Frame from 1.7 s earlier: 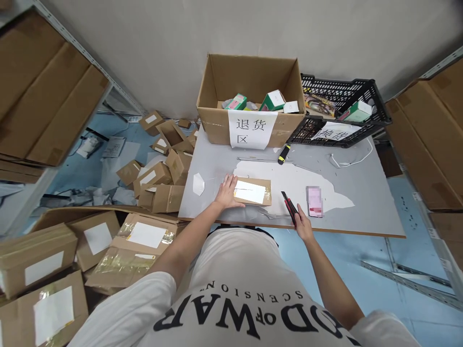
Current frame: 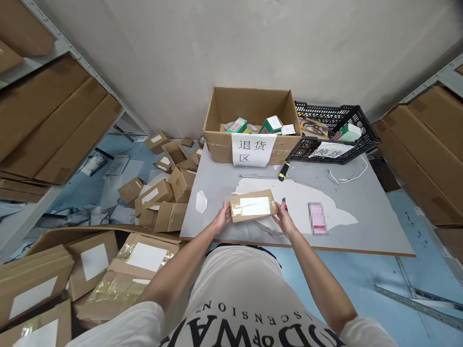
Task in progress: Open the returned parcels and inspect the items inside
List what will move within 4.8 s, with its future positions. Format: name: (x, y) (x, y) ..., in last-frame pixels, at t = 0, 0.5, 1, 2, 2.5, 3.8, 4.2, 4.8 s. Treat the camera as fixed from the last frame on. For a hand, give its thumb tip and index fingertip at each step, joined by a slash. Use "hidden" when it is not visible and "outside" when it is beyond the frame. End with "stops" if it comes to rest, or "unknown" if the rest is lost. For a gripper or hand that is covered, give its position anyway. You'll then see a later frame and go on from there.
red and black utility knife: (284, 204) (284, 204) (284, 204) (284, 204) (284, 204) (284, 211) (282, 212) (285, 218)
left hand: (224, 202)/(235, 201) (227, 218)/(243, 217) (220, 205)/(228, 208) (238, 214)/(246, 209) (246, 213)/(252, 212) (245, 221)/(242, 192) stops
right hand: (282, 204)/(272, 201) (263, 176)/(257, 183) (277, 192)/(272, 189) (261, 187)/(255, 194) (245, 189)/(247, 192) (285, 218)/(286, 208) (284, 220)/(284, 209) unknown

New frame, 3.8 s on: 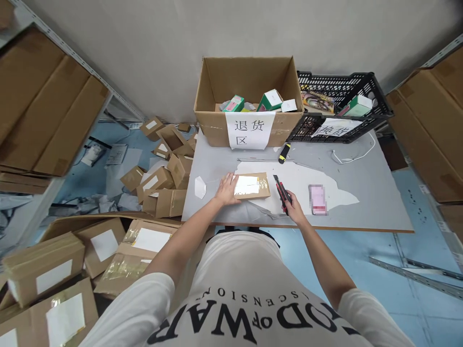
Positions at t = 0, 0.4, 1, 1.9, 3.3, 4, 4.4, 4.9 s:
red and black utility knife: (282, 194) (279, 195) (282, 201) (286, 208) (283, 191) (275, 203) stops
left hand: (243, 204)/(239, 176) (240, 204)/(240, 176) (241, 203)/(239, 177) (241, 202)/(240, 177) (246, 219)/(245, 195) (247, 222)/(245, 195) (246, 224)/(245, 196) (237, 210)/(237, 186)

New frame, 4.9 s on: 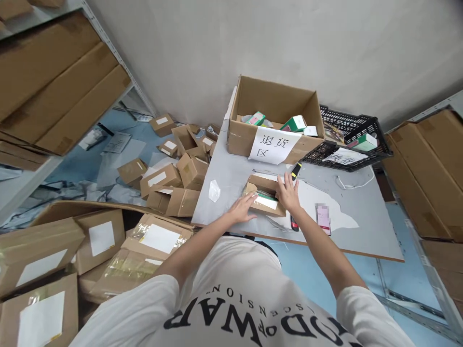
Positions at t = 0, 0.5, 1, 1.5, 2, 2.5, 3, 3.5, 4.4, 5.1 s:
left hand: (256, 218)/(258, 195) (244, 210)/(252, 187) (244, 207)/(251, 186) (242, 205)/(251, 186) (259, 204)/(259, 206) (254, 212)/(250, 186) unknown
right hand: (279, 190)/(277, 178) (258, 210)/(258, 198) (261, 214)/(260, 214) (261, 231)/(259, 217) (273, 206)/(270, 205) (274, 217)/(285, 200) (273, 217)/(287, 199) (251, 203)/(247, 196) (258, 205)/(250, 194) (254, 204)/(250, 193)

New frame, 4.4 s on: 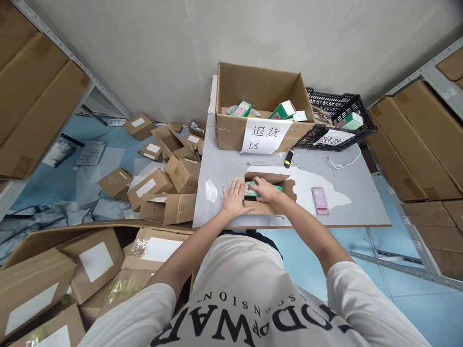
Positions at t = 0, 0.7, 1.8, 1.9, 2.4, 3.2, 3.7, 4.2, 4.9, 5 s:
small cardboard parcel with white label: (265, 194) (268, 193) (269, 194) (270, 194) (267, 190) (250, 166) stops
green and white product box: (262, 190) (267, 191) (266, 190) (268, 190) (274, 184) (326, 172) (281, 204) stops
left hand: (253, 206)/(244, 184) (255, 206)/(244, 184) (258, 216)/(255, 193) (255, 218)/(255, 199) (245, 201)/(250, 203) (228, 177)/(238, 171) (270, 214)/(266, 190) (274, 211)/(264, 186) (271, 209)/(270, 192) (271, 210)/(269, 192)
right hand: (258, 198)/(249, 189) (254, 197)/(248, 188) (279, 200)/(273, 190) (281, 199)/(274, 190) (279, 193)/(274, 183) (323, 183)/(315, 170) (279, 208)/(271, 199) (273, 210)/(264, 194) (279, 204)/(276, 194) (280, 199)/(277, 199)

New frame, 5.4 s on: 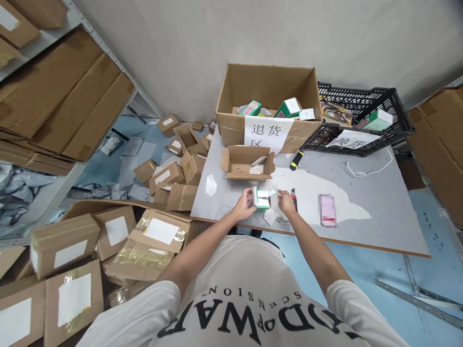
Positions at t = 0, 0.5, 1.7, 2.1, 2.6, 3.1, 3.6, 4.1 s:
light blue bottle with steel cap: hidden hidden (262, 203) (260, 201) (268, 188) (287, 182) (279, 199) (280, 205)
left hand: (257, 207)/(255, 190) (247, 198)/(233, 190) (257, 211)/(259, 217) (256, 211)/(258, 217) (257, 210)/(258, 215) (255, 198)/(265, 191) (276, 217)/(276, 200) (270, 217)/(285, 212)
right hand: (279, 196)/(277, 191) (270, 201)/(268, 190) (264, 206)/(256, 202) (261, 204)/(256, 202) (275, 191)/(264, 177) (310, 150)/(299, 148) (309, 173)/(293, 168) (302, 186)/(293, 175)

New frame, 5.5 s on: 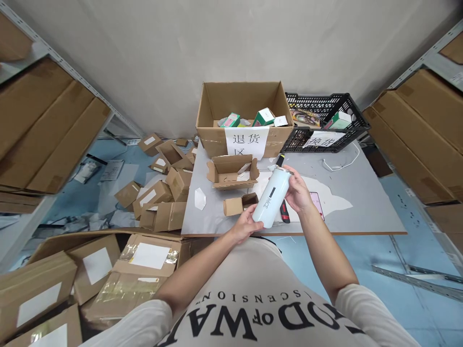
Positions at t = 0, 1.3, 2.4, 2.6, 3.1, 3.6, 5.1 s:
green and white product box: (247, 202) (246, 208) (248, 213) (248, 210) stops
light blue bottle with steel cap: (272, 197) (268, 186) (253, 198) (253, 200) (250, 204) stops
left hand: (264, 225)/(263, 207) (250, 217)/(250, 207) (247, 217)/(252, 219) stops
right hand: (290, 176)/(284, 168) (283, 179)/(290, 165) (260, 202)/(264, 188) (258, 208)/(259, 195) (256, 212)/(251, 193) (254, 213)/(252, 197) (251, 214)/(251, 200)

